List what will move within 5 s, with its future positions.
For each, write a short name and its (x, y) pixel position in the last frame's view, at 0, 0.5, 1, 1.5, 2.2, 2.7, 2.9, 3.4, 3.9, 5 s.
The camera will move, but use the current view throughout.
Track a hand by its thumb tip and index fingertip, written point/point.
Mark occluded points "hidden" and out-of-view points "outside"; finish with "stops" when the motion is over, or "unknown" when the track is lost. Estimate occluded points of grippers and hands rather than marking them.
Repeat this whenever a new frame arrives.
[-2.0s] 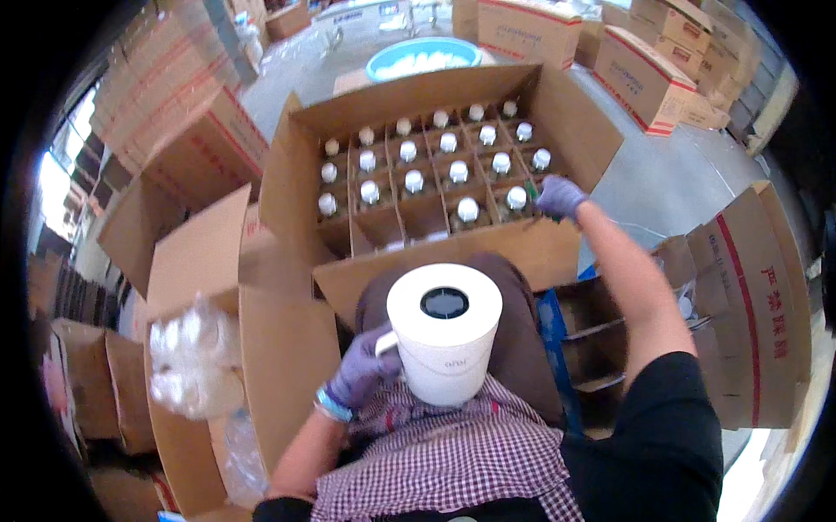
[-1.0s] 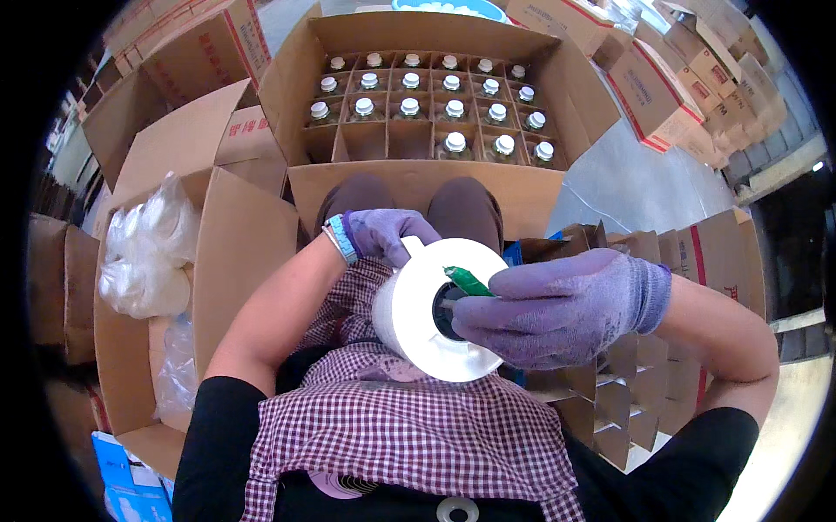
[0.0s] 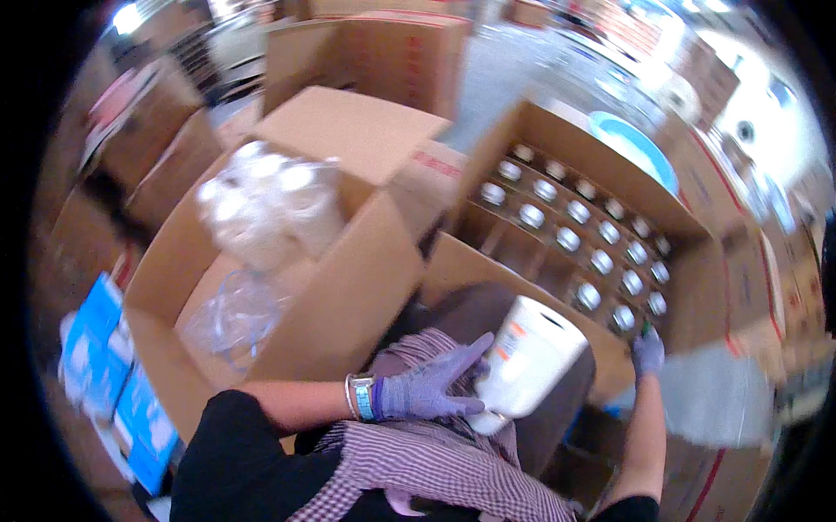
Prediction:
white thermos jug with handle: (529, 361) (522, 369) (522, 369) (522, 369) (522, 369) (531, 360) (568, 382) (618, 440) (606, 406) (589, 428)
white thermos jug with handle: (311, 211) (311, 211) (311, 211) (311, 211) (311, 211) (311, 211) (311, 211) (311, 211) (311, 211) (338, 238)
clear plastic bag: (308, 198) (288, 203) (506, 209) (577, 279) (538, 293) (523, 342) (567, 351) (614, 431) (603, 406) hidden
white thermos cup lid: (300, 183) (300, 183) (300, 183) (300, 183) (300, 183) (300, 183) (300, 183) (300, 183) (300, 183) (397, 220)
left hand: (474, 399)/(482, 331) (276, 203)/(264, 203) (502, 35)/(584, 68) (572, 376)/(580, 281) (482, 299)/(476, 290) (465, 398)/(480, 388) (561, 392)/(581, 384) (561, 444)/(584, 429) (363, 271)/(371, 256) (297, 243)/(307, 202)
right hand: (637, 331)/(644, 325) (610, 303)/(621, 264) (452, 344)/(554, 250) (601, 260)/(608, 266) (562, 344)/(562, 338) (473, 446)/(517, 402) (489, 442)/(564, 412) (601, 457)/(630, 457) (620, 400)/(638, 403) (553, 367)/(594, 309)

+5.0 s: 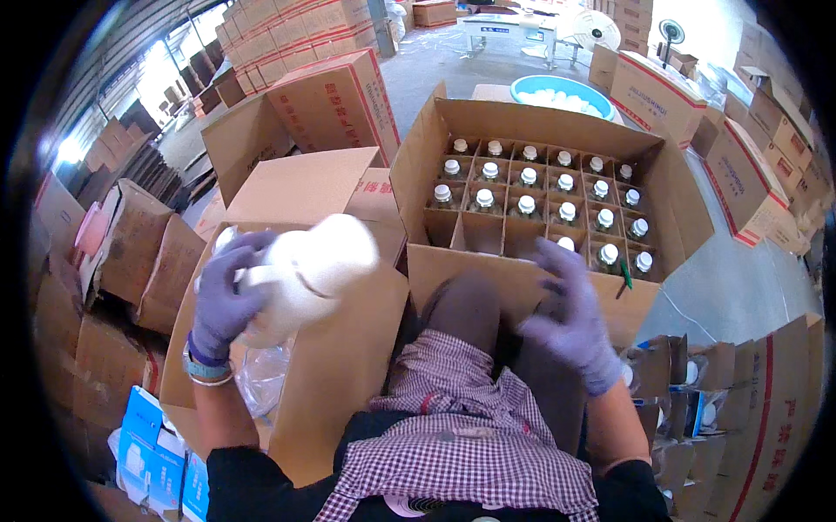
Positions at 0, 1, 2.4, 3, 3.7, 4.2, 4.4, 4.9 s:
white thermos jug with handle: (300, 277) (415, 269) (662, 314) (642, 323) (500, 367) (519, 297) (510, 341) (501, 363)
white thermos cup lid: (344, 247) (603, 246) (606, 255) stops
silver glass liner with white stopper: (564, 247) (564, 247) (564, 247) (534, 252) (529, 296) (523, 331) (520, 346) (496, 358)
left hand: (272, 291)/(272, 258) (342, 277)/(350, 259) (550, 245)/(544, 221) (528, 275)/(538, 202) (431, 377)/(427, 354) (437, 282)/(452, 256) (485, 336)/(493, 283) (468, 391)/(477, 324)
right hand: (528, 323)/(548, 255) (584, 246)/(612, 224) (665, 367)/(695, 355) (703, 359)/(699, 332) (563, 332)/(560, 319) (574, 331)/(605, 283) (527, 379)/(567, 282) (509, 413)/(542, 298)

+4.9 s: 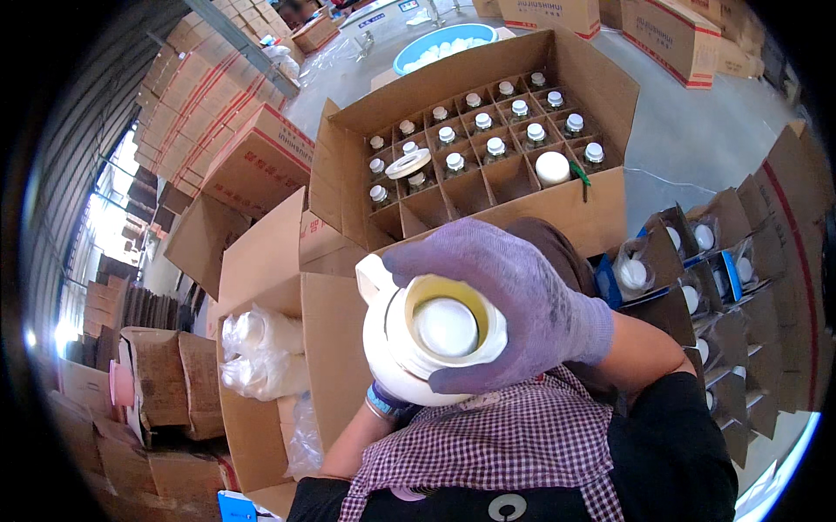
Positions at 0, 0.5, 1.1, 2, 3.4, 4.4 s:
white thermos jug with handle: (425, 333) (410, 342) (394, 268) (428, 292) (484, 319) (484, 319)
white thermos cup lid: (553, 168) (553, 168) (553, 168) (507, 300) hidden hidden
white plastic base ring: (408, 163) (408, 163) (408, 163) (408, 163) (422, 233) (419, 269)
silver glass liner with white stopper: (444, 326) (443, 327) (423, 213) hidden (467, 295) hidden
black round screw plug: hidden hidden hidden hidden (453, 231) (442, 260)
right hand: (438, 381)/(392, 262) (411, 390)/(394, 284) (471, 185)/(461, 167) (494, 270)/(490, 260) (439, 267)/(432, 206) (436, 278)/(420, 228)

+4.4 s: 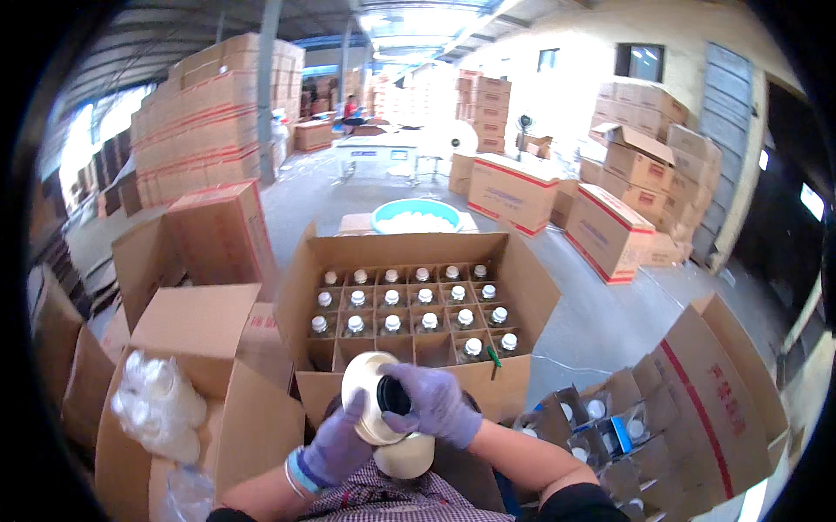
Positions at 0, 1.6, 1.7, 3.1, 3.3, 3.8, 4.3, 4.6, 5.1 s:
white thermos jug with handle: (405, 453) (401, 438) (402, 438) (402, 442) (402, 436) (439, 450) (414, 465) (385, 433) (415, 455)
green-handled pliers: (494, 360) (494, 360) (494, 360) (494, 360) (494, 360) (494, 360) (494, 360) (502, 366) (475, 397)
white plastic base ring: (372, 397) (400, 385) (400, 386) (399, 402) (397, 389) (459, 407) (426, 436) (385, 396) (424, 442)
black round screw plug: (393, 395) hidden hidden (399, 405) (398, 392) (392, 394) (387, 396) (384, 397) (426, 441)
left hand: (363, 392)/(391, 376) (380, 375)/(387, 387) (380, 377)/(387, 388) (354, 392)/(358, 386) (367, 385)/(369, 378) (397, 462)/(385, 430) (388, 459)/(383, 434) (359, 437)/(362, 423) (383, 447)/(403, 434)
right hand: (384, 408)/(385, 367) (419, 383)/(413, 383) (419, 384)/(413, 385) (411, 418)/(393, 391) (421, 396)/(414, 381) (417, 421)/(412, 401) (413, 444)/(396, 407) (497, 357)/(504, 354) (472, 406)/(469, 388)

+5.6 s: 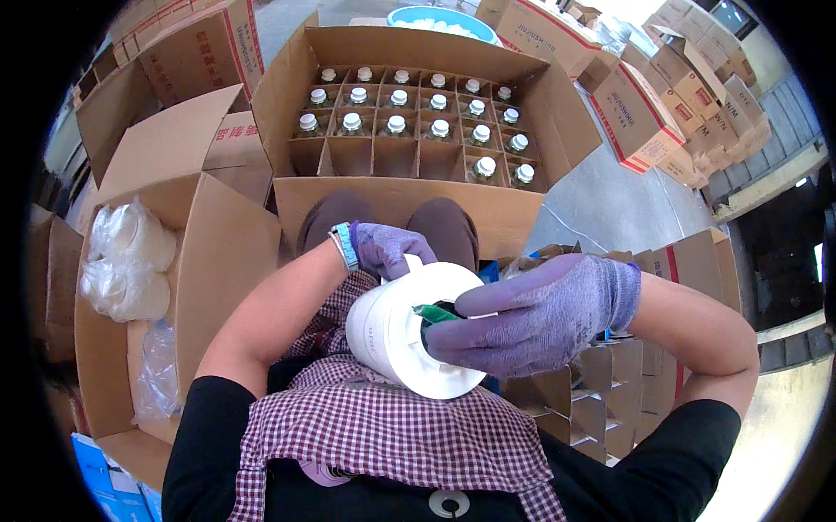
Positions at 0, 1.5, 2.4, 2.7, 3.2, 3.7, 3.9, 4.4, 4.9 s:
white thermos jug with handle: (411, 331) (387, 248) (387, 248) (387, 248) (387, 248) (395, 235) (425, 199) (583, 302) (565, 362)
green-handled pliers: (439, 316) (515, 191) (505, 184) stops
clear plastic bag: (119, 288) (115, 280) (340, 66) (377, 105) (388, 173) (391, 191) (402, 173) (576, 305) (559, 366)
white thermos cup lid: hidden (386, 317) (386, 317) (386, 317) (386, 317) (399, 308) (456, 271) (615, 362) (599, 408)
white plastic base ring: (440, 330) (397, 187) (397, 187) (397, 187) hidden hidden hidden hidden hidden
left hand: (400, 284)/(437, 288) (126, 269)/(92, 291) (322, 78)/(368, 56) (308, 121)/(307, 100) (359, 225)/(346, 216) (381, 228)/(384, 223) (433, 207)/(435, 201) (445, 304)/(478, 277) (439, 296)/(461, 272)
right hand: (496, 328)/(462, 338) (515, 194)/(528, 181) (353, 114)/(364, 91) (444, 117)/(445, 93) (441, 228)/(444, 220) (427, 307)/(447, 264) (437, 293)/(485, 252) (617, 359)/(624, 342) (601, 405)/(611, 391)

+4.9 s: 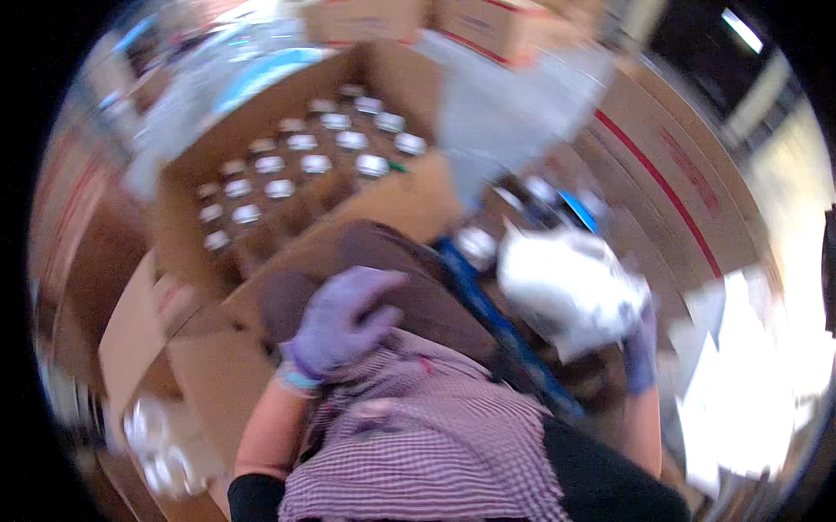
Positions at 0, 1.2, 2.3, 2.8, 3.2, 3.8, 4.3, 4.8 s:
white thermos jug with handle: (568, 284) hidden hidden (508, 288) stops
white thermos jug with handle: (180, 471) (180, 471) (297, 363) (352, 308) (235, 319) (275, 296) (306, 288) (371, 181)
white thermos cup lid: (161, 474) (161, 474) (327, 346) (427, 270) (378, 156) (380, 168) stops
white plastic base ring: hidden hidden hidden hidden hidden (233, 338) (254, 328) (249, 265)
left hand: (392, 314)/(398, 280) (199, 410)/(182, 411) (275, 362)/(250, 310) (323, 364)/(292, 331) (185, 343)/(176, 328) (207, 340)/(209, 320) (242, 317)/(234, 302) (257, 241)/(238, 241)
right hand: (627, 303)/(629, 283) (477, 257)/(476, 239) (359, 359)/(304, 281) (427, 293)/(421, 253) (372, 168)/(384, 144) (354, 280)/(315, 224) (371, 264)/(356, 232) (442, 222)/(459, 174)

